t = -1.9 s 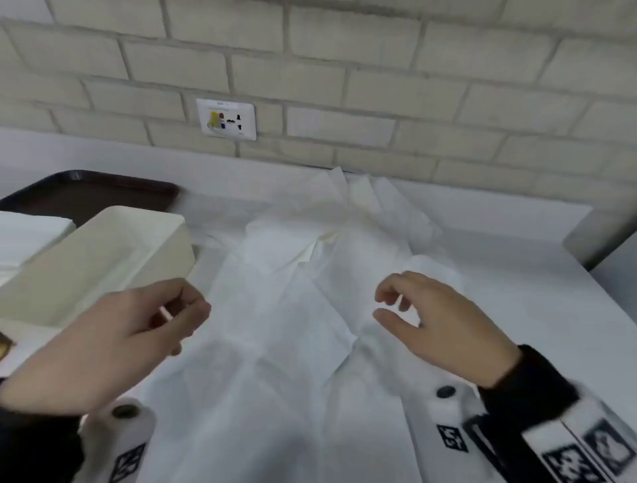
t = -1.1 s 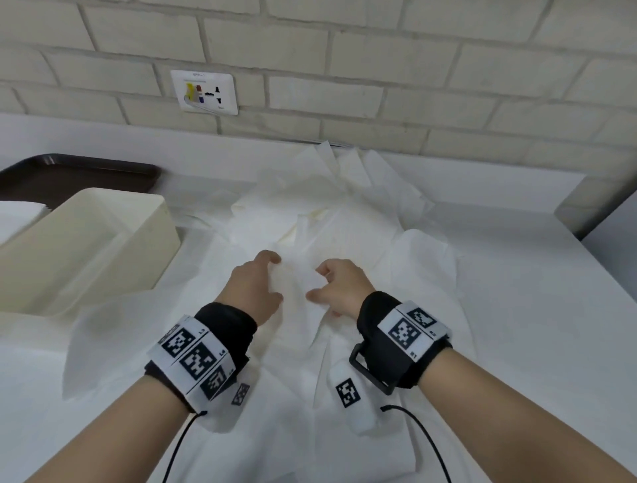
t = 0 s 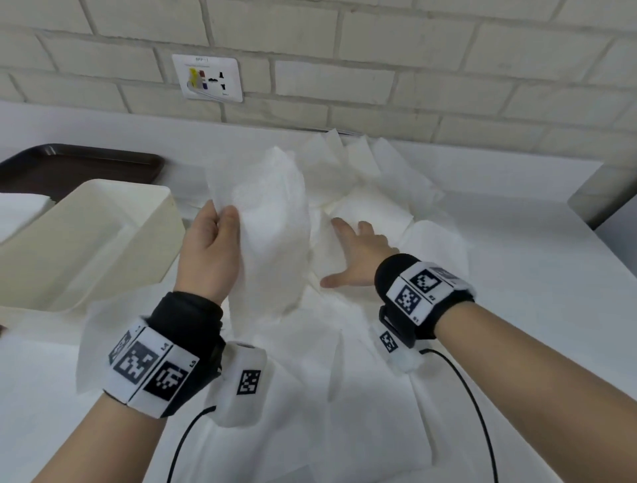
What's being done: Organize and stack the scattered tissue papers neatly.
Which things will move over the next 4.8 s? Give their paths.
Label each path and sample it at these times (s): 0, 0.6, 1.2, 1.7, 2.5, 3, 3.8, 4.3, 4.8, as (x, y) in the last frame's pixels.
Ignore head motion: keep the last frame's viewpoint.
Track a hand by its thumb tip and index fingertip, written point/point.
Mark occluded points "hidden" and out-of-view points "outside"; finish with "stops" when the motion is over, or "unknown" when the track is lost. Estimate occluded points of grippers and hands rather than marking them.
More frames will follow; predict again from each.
stack of white tissue papers: (264, 234) (254, 240) (249, 238) (277, 213) (255, 228) (247, 235) (245, 233) (236, 222) (291, 220)
left hand: (228, 202)/(248, 209) (222, 201)/(234, 231) (210, 199)/(230, 216) (217, 172)/(239, 189) (228, 211)/(230, 192) (215, 218)/(222, 199) (210, 214)/(218, 197) (194, 196)/(215, 197) (236, 199)/(230, 160)
right hand: (319, 284)/(333, 219) (330, 236)/(330, 238) (343, 123)/(341, 129) (339, 136)/(336, 151) (336, 272)/(318, 247) (322, 256)/(318, 258) (345, 187)/(342, 191) (348, 150)/(348, 144) (314, 184)/(315, 160)

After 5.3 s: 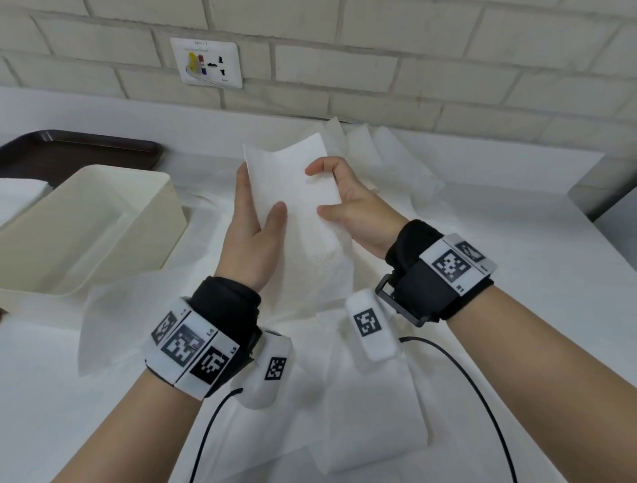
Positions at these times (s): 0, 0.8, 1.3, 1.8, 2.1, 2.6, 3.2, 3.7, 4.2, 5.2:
stack of white tissue papers: (302, 227) (260, 236) (252, 236) (248, 214) (261, 204) (263, 219) (217, 274) (155, 258) (156, 254) (118, 317)
left hand: (281, 198)/(255, 155) (232, 224)/(217, 175) (226, 222)/(212, 171) (222, 212)/(240, 172) (248, 178)/(272, 169) (230, 190)/(243, 175) (199, 277)/(184, 249) (143, 289)/(117, 250) (137, 282)/(113, 257) (99, 334)/(86, 292)
right hand: (318, 214)/(304, 173) (330, 264)/(321, 198) (334, 195)/(329, 189) (348, 142)/(341, 142) (328, 163)/(313, 155) (278, 163)/(311, 116) (230, 264)/(241, 216) (184, 267)/(186, 238) (180, 271)/(184, 244) (174, 259)/(135, 283)

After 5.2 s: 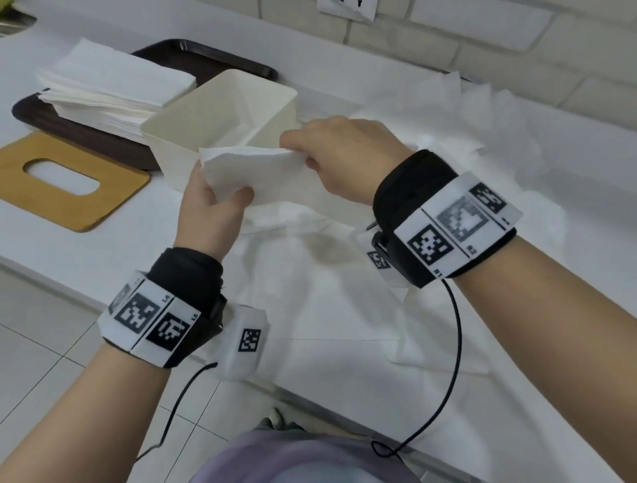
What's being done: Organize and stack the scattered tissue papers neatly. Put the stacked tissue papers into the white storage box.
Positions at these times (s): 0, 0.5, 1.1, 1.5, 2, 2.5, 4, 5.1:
stack of white tissue papers: (269, 181) (270, 215) (298, 148) (299, 173) (303, 170) (295, 80) (238, 163) (242, 142)
white plastic storage box: (219, 127) (219, 127) (219, 127) (219, 127) (219, 127) (219, 127) (210, 158) (206, 148)
left hand: (253, 191)/(242, 159) (247, 227)/(246, 198) (280, 168)/(265, 140) (279, 190)/(274, 162) (284, 184)/(278, 161) (188, 140)/(215, 115) (201, 214)/(211, 204) (225, 189)/(230, 164)
right hand: (327, 142)/(294, 154) (322, 197)/(298, 187) (323, 149)/(323, 132) (324, 177)/(326, 158) (323, 145)/(345, 101) (340, 38)/(330, 4) (256, 128)/(253, 132) (269, 209)/(270, 201)

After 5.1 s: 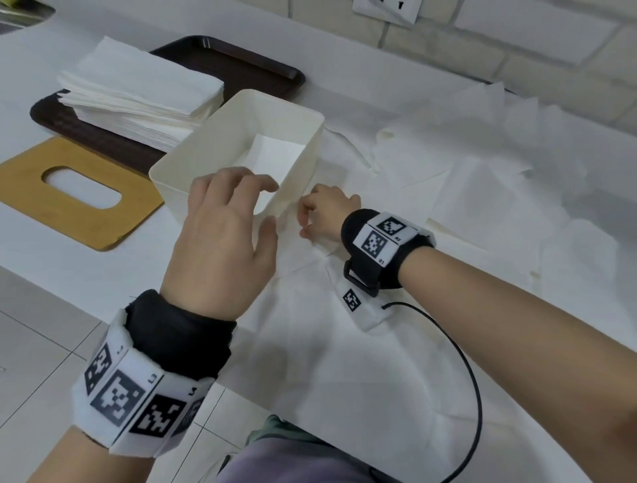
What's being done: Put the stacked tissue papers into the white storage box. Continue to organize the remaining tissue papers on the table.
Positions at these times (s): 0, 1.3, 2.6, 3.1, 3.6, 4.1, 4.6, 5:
stack of white tissue papers: (304, 249) (331, 226) (351, 215) (404, 195) (508, 145) (603, 174) (565, 213) (469, 211)
left hand: (265, 221)/(269, 190) (300, 186)/(310, 196) (324, 185)/(351, 111) (389, 154)/(406, 142) (538, 91)/(547, 106) (543, 115)/(570, 134) (613, 124)/(601, 133) (462, 179)/(471, 120)
right hand: (298, 229)/(300, 221) (368, 291)/(335, 252) (520, 102)/(535, 72) outside outside outside outside/(617, 143) (520, 310)/(497, 286)

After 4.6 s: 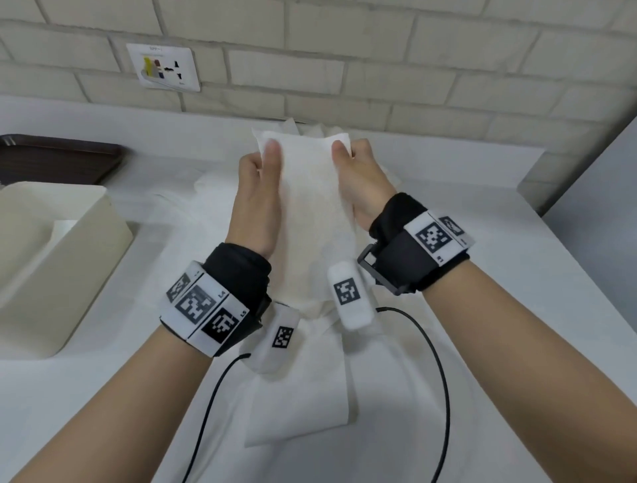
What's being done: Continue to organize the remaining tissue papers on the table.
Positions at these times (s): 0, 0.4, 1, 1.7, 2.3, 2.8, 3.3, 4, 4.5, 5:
stack of white tissue papers: (309, 219) (234, 241) (224, 245) (218, 222) (197, 186) (185, 183) (265, 243) (237, 158) (233, 166) (305, 191)
left hand: (278, 147)/(284, 154) (214, 216)/(191, 168) (198, 224)/(214, 205) (200, 226)/(219, 197) (197, 204)/(175, 158) (188, 180)/(171, 144) (258, 137)/(306, 196) (192, 124)/(207, 133) (207, 159)/(235, 127) (329, 186)/(317, 176)
right hand: (335, 140)/(333, 153) (313, 311)/(291, 296) (306, 360)/(245, 367) (305, 249)/(300, 254) (371, 157)/(365, 158) (387, 121)/(380, 127) (350, 61)/(339, 56) (352, 138)/(344, 143) (379, 59)/(389, 85) (372, 49)/(385, 81)

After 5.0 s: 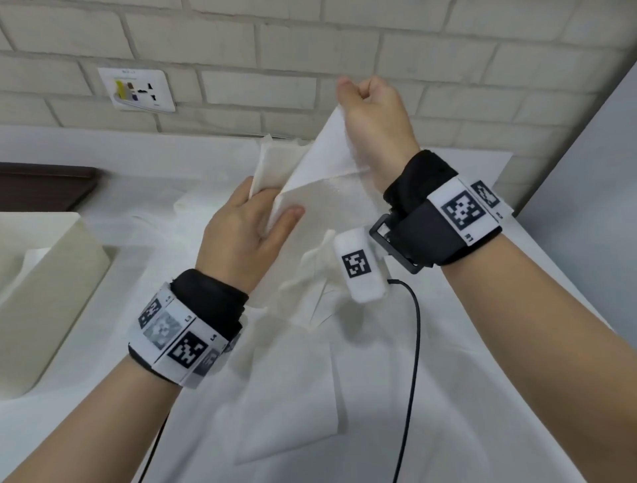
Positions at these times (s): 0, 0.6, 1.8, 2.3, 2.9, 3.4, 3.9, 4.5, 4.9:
stack of white tissue papers: (279, 209) (266, 217) (232, 202) (267, 196) (232, 220) (187, 221) (176, 241) (126, 265) (113, 259)
left hand: (301, 204)/(290, 194) (278, 196)/(256, 199) (226, 174)/(235, 172) (278, 166)/(278, 155) (219, 213)/(213, 196) (147, 218)/(154, 212) (156, 243)/(144, 223) (105, 276)/(84, 252) (107, 283)/(77, 249)
right hand: (334, 72)/(348, 101) (311, 169)/(300, 143) (343, 130)/(328, 135) (266, 118)/(257, 82) (254, 196)/(259, 188) (226, 203)/(220, 201) (181, 228)/(198, 222) (146, 272)/(147, 256) (138, 275)/(147, 259)

